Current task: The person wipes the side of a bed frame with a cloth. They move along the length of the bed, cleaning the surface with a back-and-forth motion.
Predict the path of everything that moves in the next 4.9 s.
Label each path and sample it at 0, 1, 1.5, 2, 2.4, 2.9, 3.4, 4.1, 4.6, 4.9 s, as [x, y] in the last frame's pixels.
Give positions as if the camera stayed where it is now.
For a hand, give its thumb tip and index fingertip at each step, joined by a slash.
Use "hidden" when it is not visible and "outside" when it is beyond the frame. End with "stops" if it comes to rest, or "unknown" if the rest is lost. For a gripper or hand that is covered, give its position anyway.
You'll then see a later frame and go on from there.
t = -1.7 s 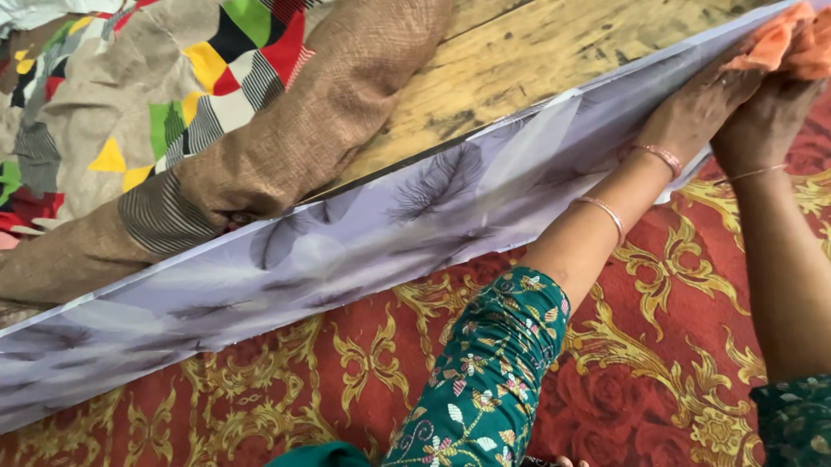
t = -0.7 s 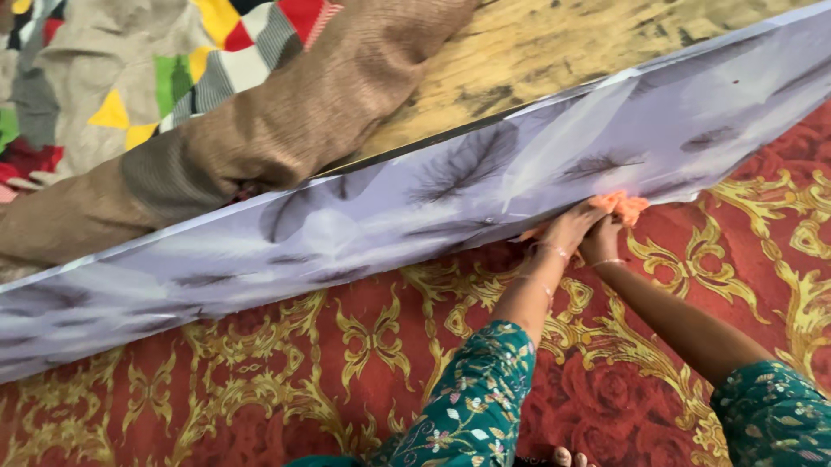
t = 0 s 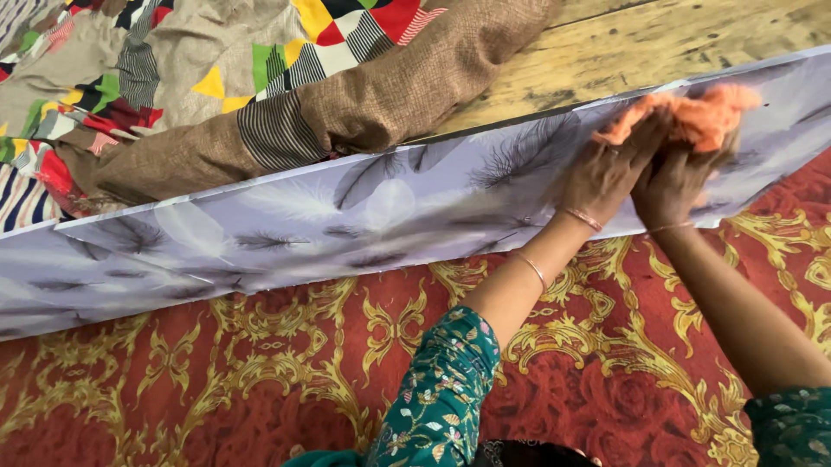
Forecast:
orange cloth: [695, 117] [510, 251] [464, 153] [423, 193] [430, 243] [424, 228] [400, 101] [441, 240] [416, 219] [333, 132]
left hand: [634, 157]/[661, 120] [510, 282]/[487, 249] [468, 190]/[445, 144] [401, 213]/[408, 184] [400, 267]/[412, 237] [411, 267]/[409, 230] [411, 137]/[380, 95] [424, 265]/[427, 238] [418, 243]/[412, 213] [354, 151]/[304, 126]
right hand: [650, 147]/[675, 124] [539, 259]/[508, 244] [489, 180]/[491, 164] [452, 201]/[426, 183] [460, 238]/[433, 236] [454, 227]/[425, 222] [418, 133]/[415, 110] [465, 240]/[441, 230] [441, 236]/[424, 212] [358, 166]/[352, 149]

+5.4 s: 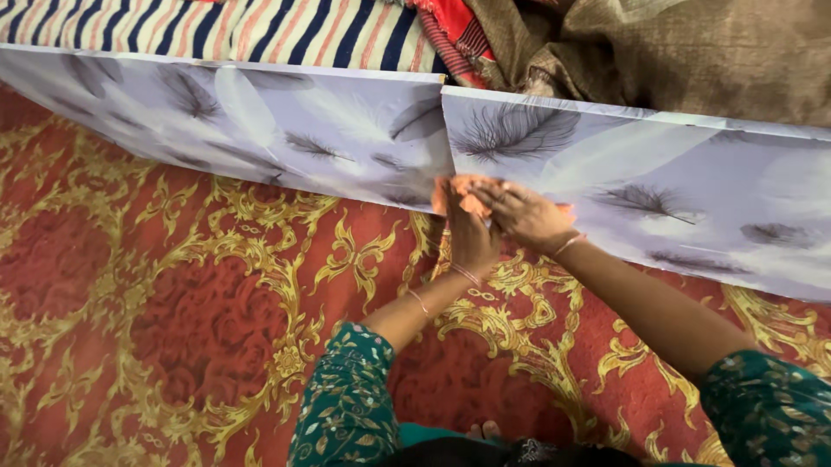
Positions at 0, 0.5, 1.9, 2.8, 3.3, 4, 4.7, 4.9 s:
orange cloth: [471, 197] [483, 244] [581, 233] [619, 216] [661, 226] [591, 296] outside [782, 342]
left hand: [495, 215]/[479, 184] [511, 262]/[497, 241] [575, 248]/[580, 224] [618, 247]/[615, 202] [640, 264]/[670, 224] [544, 305]/[572, 287] [741, 316]/[829, 302] [722, 354]/[790, 334]
right hand: [499, 224]/[477, 189] [506, 263]/[487, 238] [606, 251]/[590, 227] [645, 242]/[632, 212] [689, 244]/[691, 221] [614, 315]/[596, 286] outside [798, 352]/[822, 340]

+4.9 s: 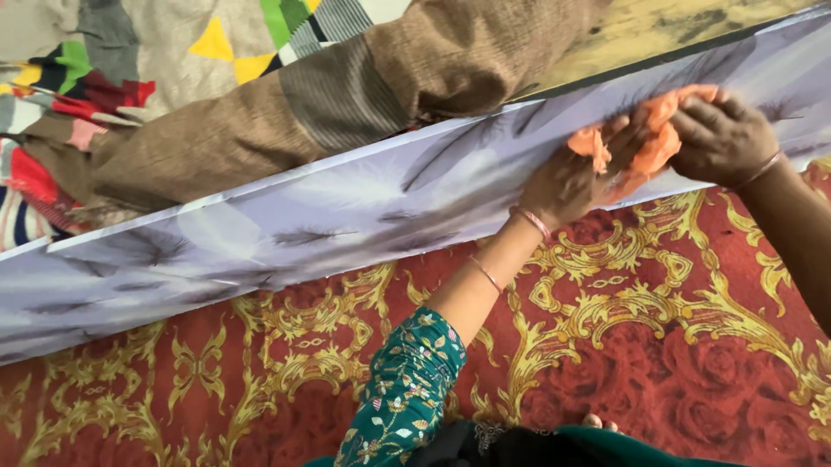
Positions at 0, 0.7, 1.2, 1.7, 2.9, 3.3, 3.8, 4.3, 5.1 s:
orange cloth: [648, 140] [588, 219] [612, 175] [784, 70] [710, 168] outside outside [750, 140] [768, 4]
left hand: [624, 170]/[640, 125] [554, 245]/[568, 224] [573, 205]/[596, 174] [712, 117]/[749, 79] [655, 202]/[663, 190] [803, 89]/[816, 61] [810, 60]/outside [717, 164]/[735, 144] [766, 37]/outside
right hand: [665, 144]/[668, 127] [624, 220]/[593, 211] [648, 182]/[630, 169] [767, 88]/[780, 43] [734, 190]/[730, 177] outside [768, 69]/[791, 46] [671, 160]/[677, 150] [792, 37]/[781, 26]

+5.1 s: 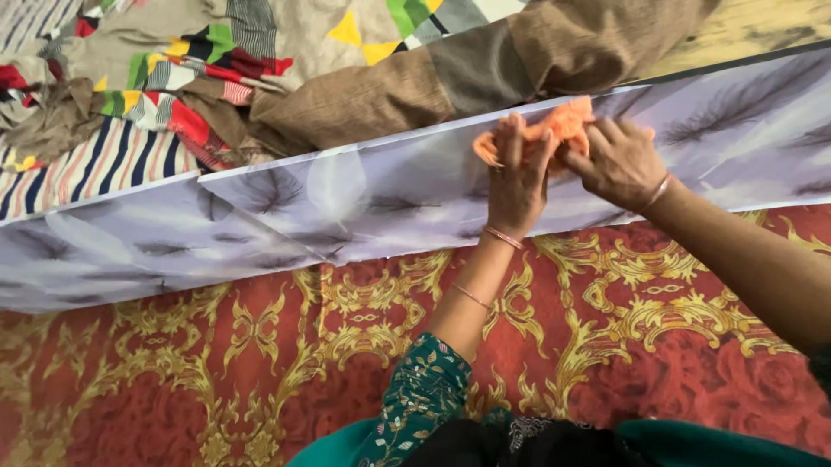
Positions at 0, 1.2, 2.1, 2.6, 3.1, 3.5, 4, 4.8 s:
orange cloth: [552, 131] [513, 237] [488, 164] [489, 228] [488, 191] [558, 86] [524, 179] [482, 211]
left hand: [548, 159]/[550, 131] [519, 248]/[490, 227] [512, 195]/[477, 167] [507, 236]/[485, 224] [519, 203]/[496, 183] [594, 152]/[552, 101] [552, 203]/[516, 176] [524, 219]/[491, 195]
right hand: [585, 166]/[570, 153] [533, 253]/[513, 241] [509, 190]/[505, 181] [515, 249]/[501, 233] [512, 208]/[501, 192] [562, 119]/[579, 91] [524, 197]/[535, 181] [502, 237]/[493, 211]

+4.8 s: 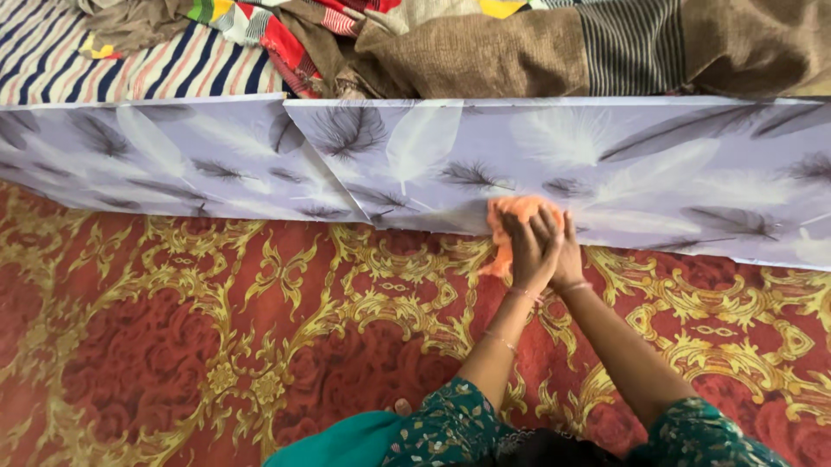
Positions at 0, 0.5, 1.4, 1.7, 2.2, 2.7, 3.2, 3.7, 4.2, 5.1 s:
orange cloth: [517, 218] [648, 111] [537, 243] [493, 174] [344, 117] [393, 202] [484, 237] [595, 170] [523, 245] [585, 181]
left hand: [563, 235]/[530, 203] [685, 184]/[651, 115] [581, 267]/[537, 236] [545, 198]/[489, 172] [391, 128]/[340, 122] [410, 200]/[403, 199] [506, 236]/[512, 233] [609, 228]/[595, 178] [508, 267]/[514, 253] [576, 227]/[591, 187]
right hand: [532, 249]/[527, 220] [626, 147]/[672, 115] [548, 275]/[542, 246] [509, 205]/[502, 181] [375, 154]/[352, 129] [423, 218]/[398, 206] [517, 249]/[495, 235] [647, 213]/[629, 182] [560, 265]/[541, 252] [617, 200]/[612, 173]

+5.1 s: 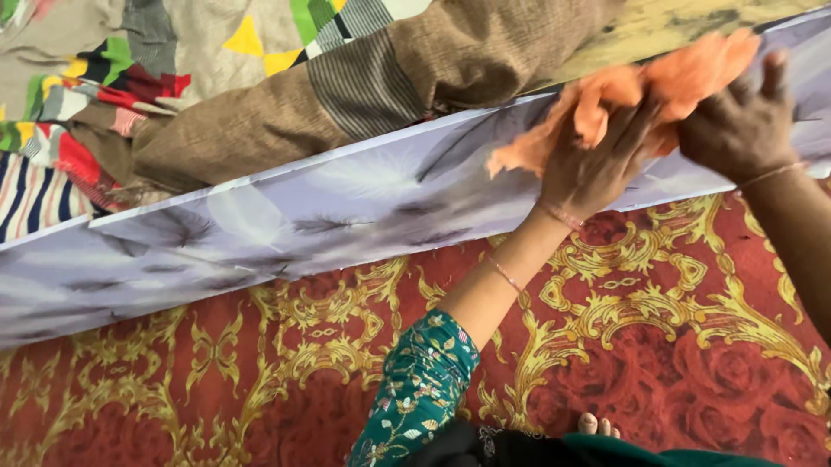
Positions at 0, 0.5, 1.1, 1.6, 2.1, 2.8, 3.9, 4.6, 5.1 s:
orange cloth: [636, 93] [648, 205] [649, 214] outside outside [652, 207] [588, 200] [584, 245] [541, 149]
left hand: [641, 149]/[652, 96] [610, 228]/[633, 207] [608, 241]/[640, 220] outside outside [636, 229]/[637, 204] [561, 223]/[576, 202] [564, 259]/[571, 244] [553, 181]/[559, 156]
right hand: [679, 103]/[667, 73] [692, 223]/[683, 212] [672, 246]/[677, 224] outside unknown

